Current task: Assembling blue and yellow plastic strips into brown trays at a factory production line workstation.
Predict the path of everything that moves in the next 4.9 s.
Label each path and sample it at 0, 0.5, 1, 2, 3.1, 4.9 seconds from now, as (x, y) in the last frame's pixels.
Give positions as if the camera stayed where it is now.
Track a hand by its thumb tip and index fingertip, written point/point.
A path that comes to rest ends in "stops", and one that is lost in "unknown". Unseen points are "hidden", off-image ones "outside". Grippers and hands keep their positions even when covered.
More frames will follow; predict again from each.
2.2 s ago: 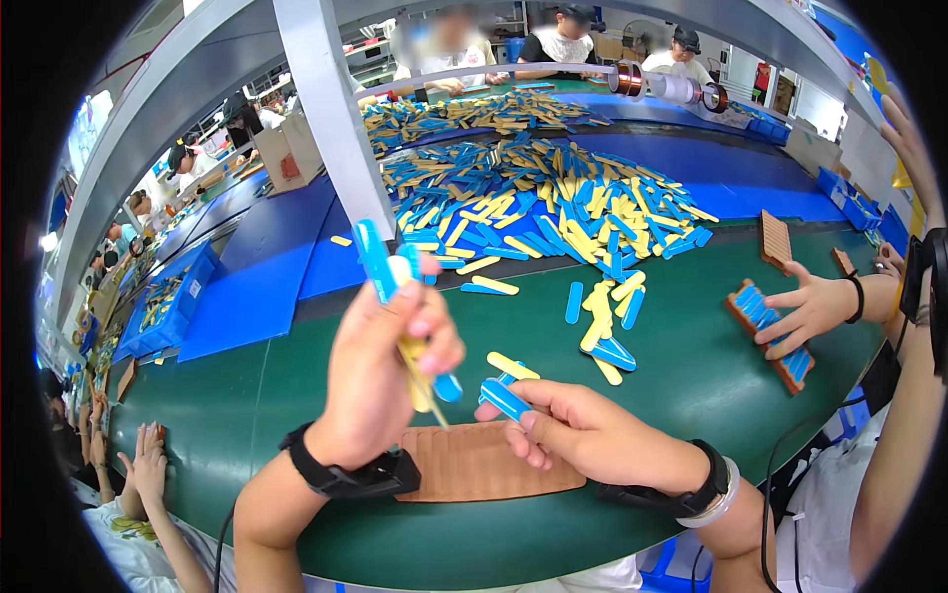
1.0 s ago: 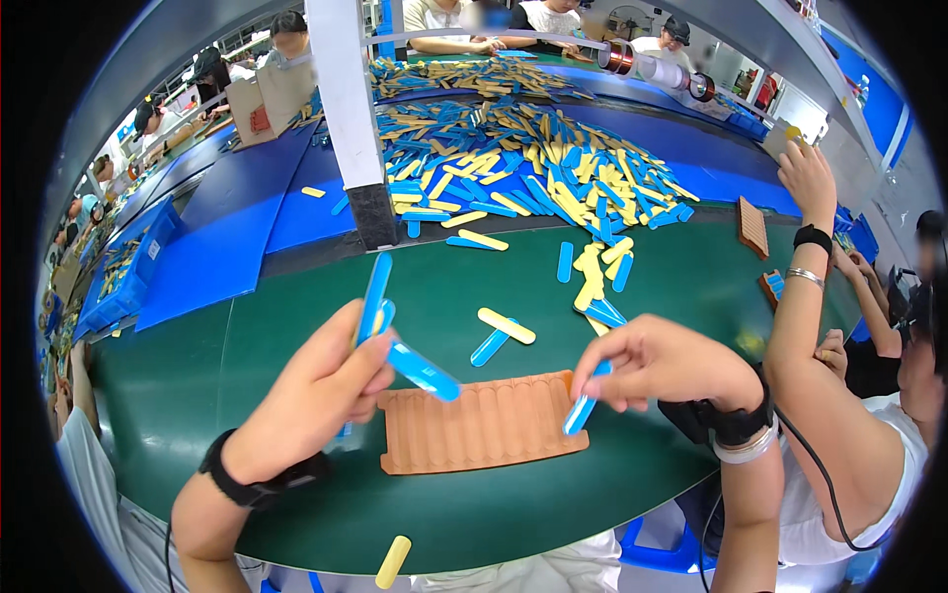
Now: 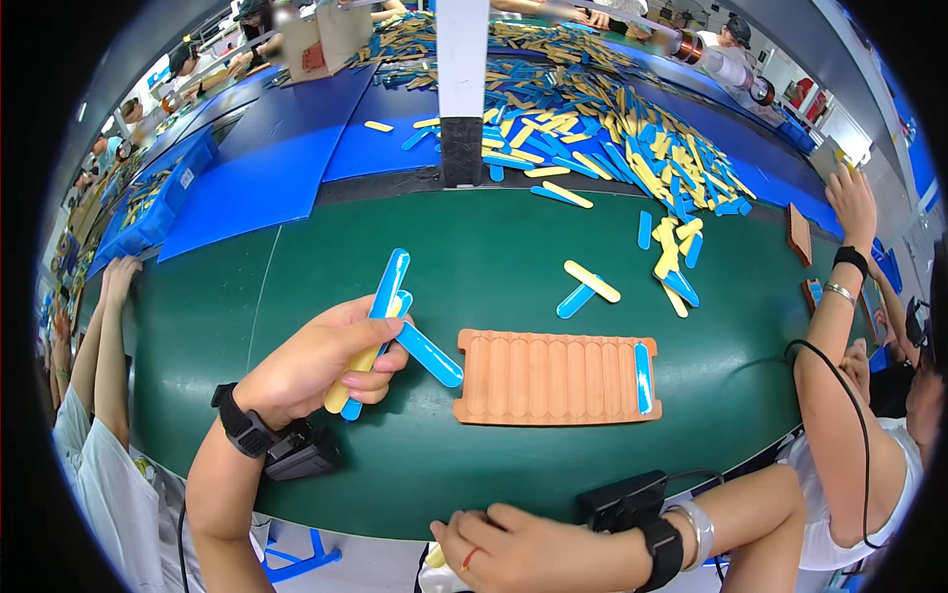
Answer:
bunch of blue and yellow strips: (372, 338) (378, 343) (383, 344) (413, 379) (409, 398) (391, 362)
blue and yellow plastic strip: (437, 556) (673, 383) (660, 385) (631, 375) stops
blue and yellow plastic strip: (430, 354) (429, 366) (431, 368) (458, 409) hidden (614, 376)
blue and yellow plastic strip: hidden hidden hidden hidden (466, 410) (499, 388)
left hand: (399, 317)/(403, 332) (400, 329)/(403, 337) (404, 334)/(408, 342) (435, 381)/(444, 388) (437, 394)/(450, 385) (411, 358)/(424, 319)
right hand: (476, 567)/(459, 538) (658, 387)/(667, 373) (648, 400)/(654, 373) (547, 465)/(510, 442) (587, 406)/(562, 378) (518, 461)/(524, 419)

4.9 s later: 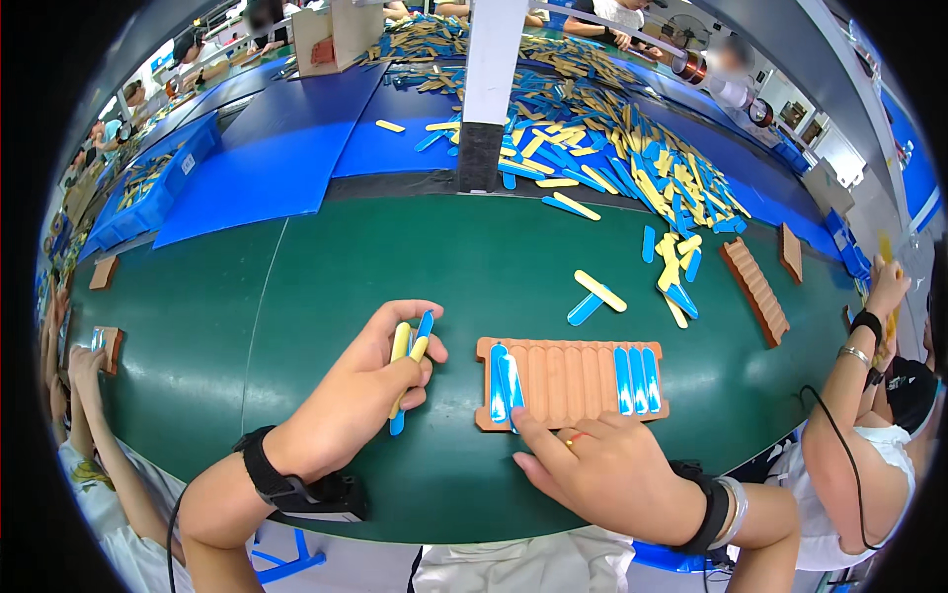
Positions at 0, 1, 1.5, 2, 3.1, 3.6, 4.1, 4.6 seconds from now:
bunch of blue and yellow strips: (407, 363) (438, 378) (441, 379) (439, 381) (445, 398) (470, 447) (421, 378) (429, 353)
blue and yellow plastic strip: hidden (455, 366) (468, 367) (471, 369) (557, 390) stops
blue and yellow plastic strip: hidden hidden hidden hidden (453, 380) (507, 439) (585, 402) (611, 378)
left hand: (429, 360)/(441, 321) (455, 385)/(479, 375) (455, 389)/(481, 386) (457, 390)/(484, 394) (466, 414)/(497, 392) (493, 454)/(506, 475) (439, 406)/(459, 328) (447, 360)/(468, 368)
right hand: (529, 463)/(537, 421) (577, 365)/(575, 369) (543, 395)/(549, 378) (535, 385)/(551, 331) (559, 376)/(564, 336) (505, 422)/(524, 411) (626, 425)/(605, 397) (618, 370)/(609, 376)

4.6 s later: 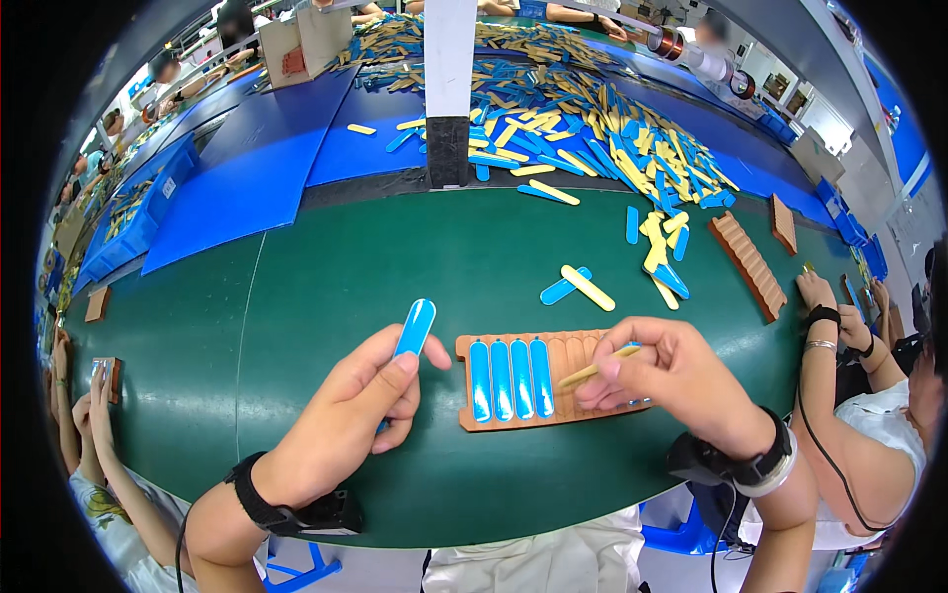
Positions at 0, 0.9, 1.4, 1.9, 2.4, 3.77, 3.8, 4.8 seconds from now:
brown grooved tray: (557, 380) (557, 380) (557, 380) (557, 380) (557, 380) (592, 392) (599, 396) (736, 316)
bunch of blue and yellow strips: (404, 356) (453, 379) (436, 401) (456, 404) (442, 406) (441, 417) (440, 418) (425, 401)
blue and yellow plastic strip: (595, 369) (560, 376) (560, 376) (560, 376) (560, 376) hidden hidden hidden
blue and yellow plastic strip: (412, 338) (462, 369) (586, 373) (582, 374) (577, 375) hidden hidden hidden
blue and yellow plastic strip: hidden hidden hidden (466, 403) (646, 336) hidden hidden hidden
left hand: (422, 362)/(446, 368) (453, 400)/(474, 413) (440, 446)/(482, 397) (466, 421)/(466, 329) (463, 416)/(485, 424) (461, 430)/(469, 452) (456, 430)/(465, 453) (439, 416)/(443, 436)
right hand: (602, 360)/(595, 367) (537, 341)/(554, 324) (588, 381)/(600, 346) (555, 372)/(560, 342) (643, 321)/(642, 302) (602, 443)/(613, 374) (611, 448)/(625, 379) (730, 274)/(752, 236)

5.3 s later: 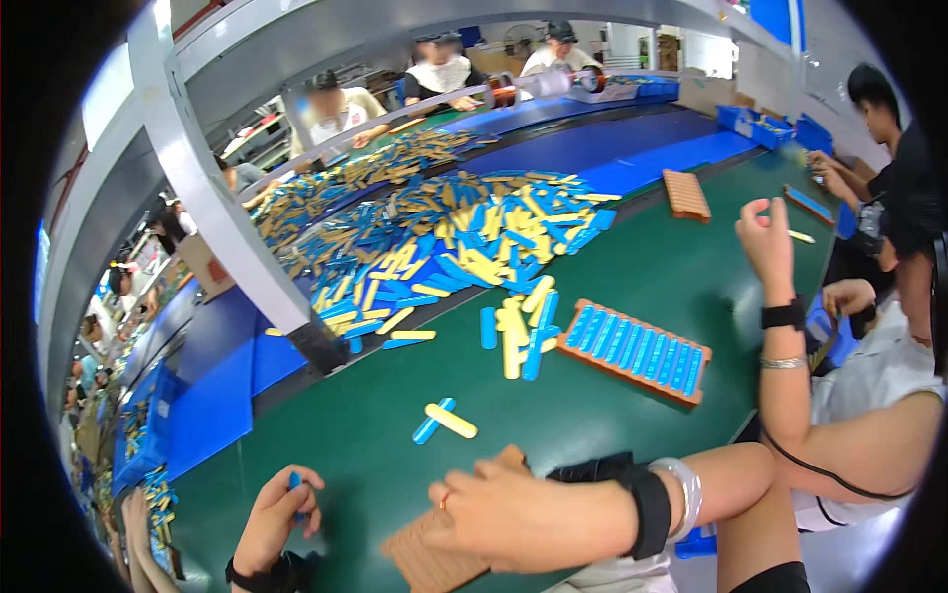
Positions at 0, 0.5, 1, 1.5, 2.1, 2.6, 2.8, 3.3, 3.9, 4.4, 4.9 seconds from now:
brown grooved tray: (456, 531) (404, 569) (421, 560) (399, 575) (450, 522) stops
bunch of blue and yellow strips: hidden hidden (489, 272) (460, 288) (359, 450) (314, 518) (301, 525) (322, 538) (313, 546) (324, 551) (331, 553)
blue and yellow plastic strip: hidden hidden hidden hidden hidden (302, 495) (290, 503) (318, 522) (394, 553) stops
blue and yellow plastic strip: hidden hidden hidden hidden hidden hidden hidden hidden hidden (325, 537) (343, 491)
left hand: (299, 497)/(315, 497) (364, 340)/(373, 329) (504, 257)/(454, 253) (449, 293)/(446, 271) (372, 483)/(376, 433) (327, 527)/(321, 488) (309, 535)/(304, 494) (331, 558)/(351, 529) (328, 550)/(332, 536) (329, 556)/(348, 527) (337, 566)/(348, 521)
right hand: (488, 555)/(442, 524) (451, 580)/(402, 544) (459, 571)/(412, 532) (466, 574)/(415, 540) (399, 447)/(398, 422) (421, 565)/(387, 555) (434, 586)/(399, 570) (341, 520)/(329, 493) (401, 555)/(394, 543) (389, 529)/(379, 503) (341, 500)/(349, 486)

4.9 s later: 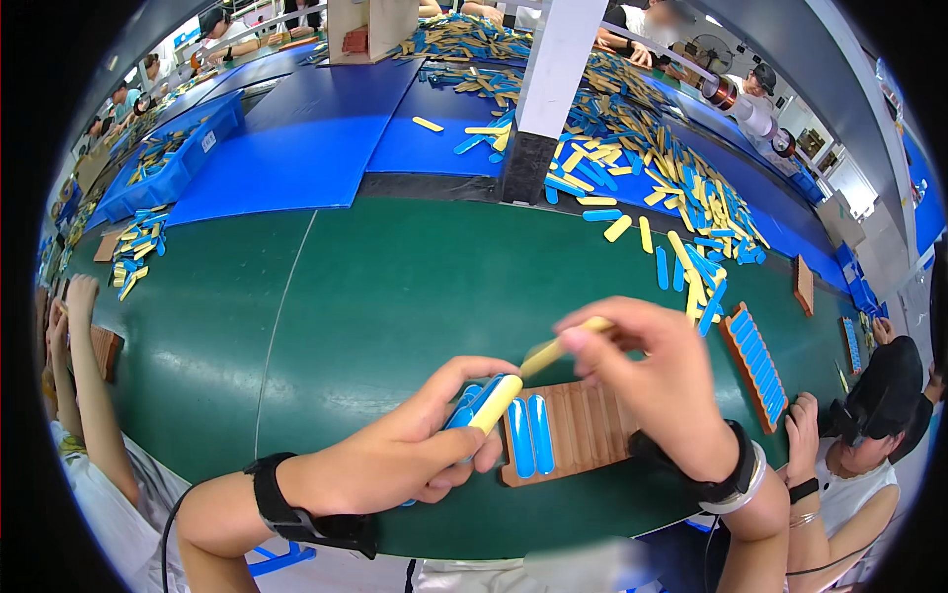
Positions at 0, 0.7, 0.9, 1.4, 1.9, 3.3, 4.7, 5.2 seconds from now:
bunch of blue and yellow strips: (474, 415) (472, 410) (474, 412) (480, 416) (467, 422) (478, 417) (489, 448) (501, 459)
blue and yellow plastic strip: (563, 345) (578, 431) (561, 446) (560, 432) stops
blue and yellow plastic strip: (495, 406) (492, 396) (494, 402) (501, 408) (591, 357) (583, 428) stops
blue and yellow plastic strip: hidden hidden hidden hidden hidden hidden (515, 462) (560, 457)
left hand: (497, 440)/(514, 381) (486, 430)/(496, 375) (485, 434)/(500, 380) (488, 443)/(514, 387) (480, 449)/(509, 398) (480, 442)/(502, 423) (511, 484)/(525, 426) (520, 491)/(536, 437)
right hand: (561, 355)/(561, 341) (573, 435)/(569, 387) (557, 431)/(549, 376) (560, 451)/(537, 383) (612, 356)/(606, 357) (540, 419)/(547, 387) (523, 462)/(536, 457) (568, 445)/(556, 446)

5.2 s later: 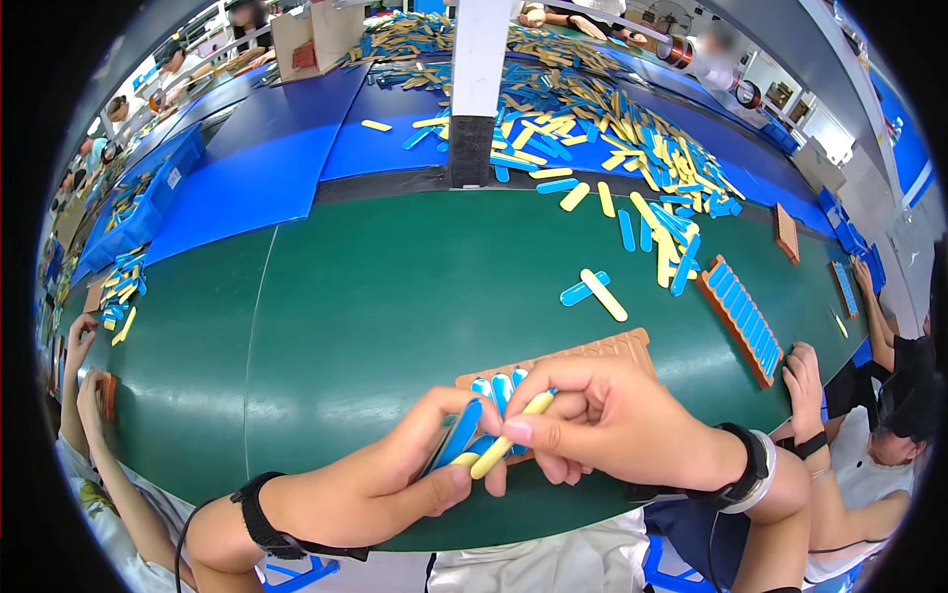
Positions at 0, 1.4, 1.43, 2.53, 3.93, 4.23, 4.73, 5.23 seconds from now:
bunch of blue and yellow strips: (459, 442) (443, 426) (446, 427) (431, 420) (432, 416) (442, 417) (454, 439) (438, 418)
blue and yellow plastic strip: (512, 433) (582, 390) stops
blue and yellow plastic strip: hidden (604, 326) (611, 330) (598, 388) stops
blue and yellow plastic strip: hidden hidden hidden hidden hidden (445, 435) (473, 446) (648, 381)
left hand: (481, 472)/(493, 416) (459, 455)/(476, 404) (462, 455)/(478, 405) (429, 447)/(451, 430) (446, 464)/(470, 437) (457, 434)/(468, 377) (466, 461)/(479, 403) (459, 436)/(471, 389)
right hand: (522, 420)/(515, 423) (626, 325)/(614, 314) (631, 330)/(617, 317) (592, 356)/(612, 365) (638, 442)/(632, 418) (617, 429)/(632, 406) (483, 477)/(508, 459) (645, 367)/(651, 352)

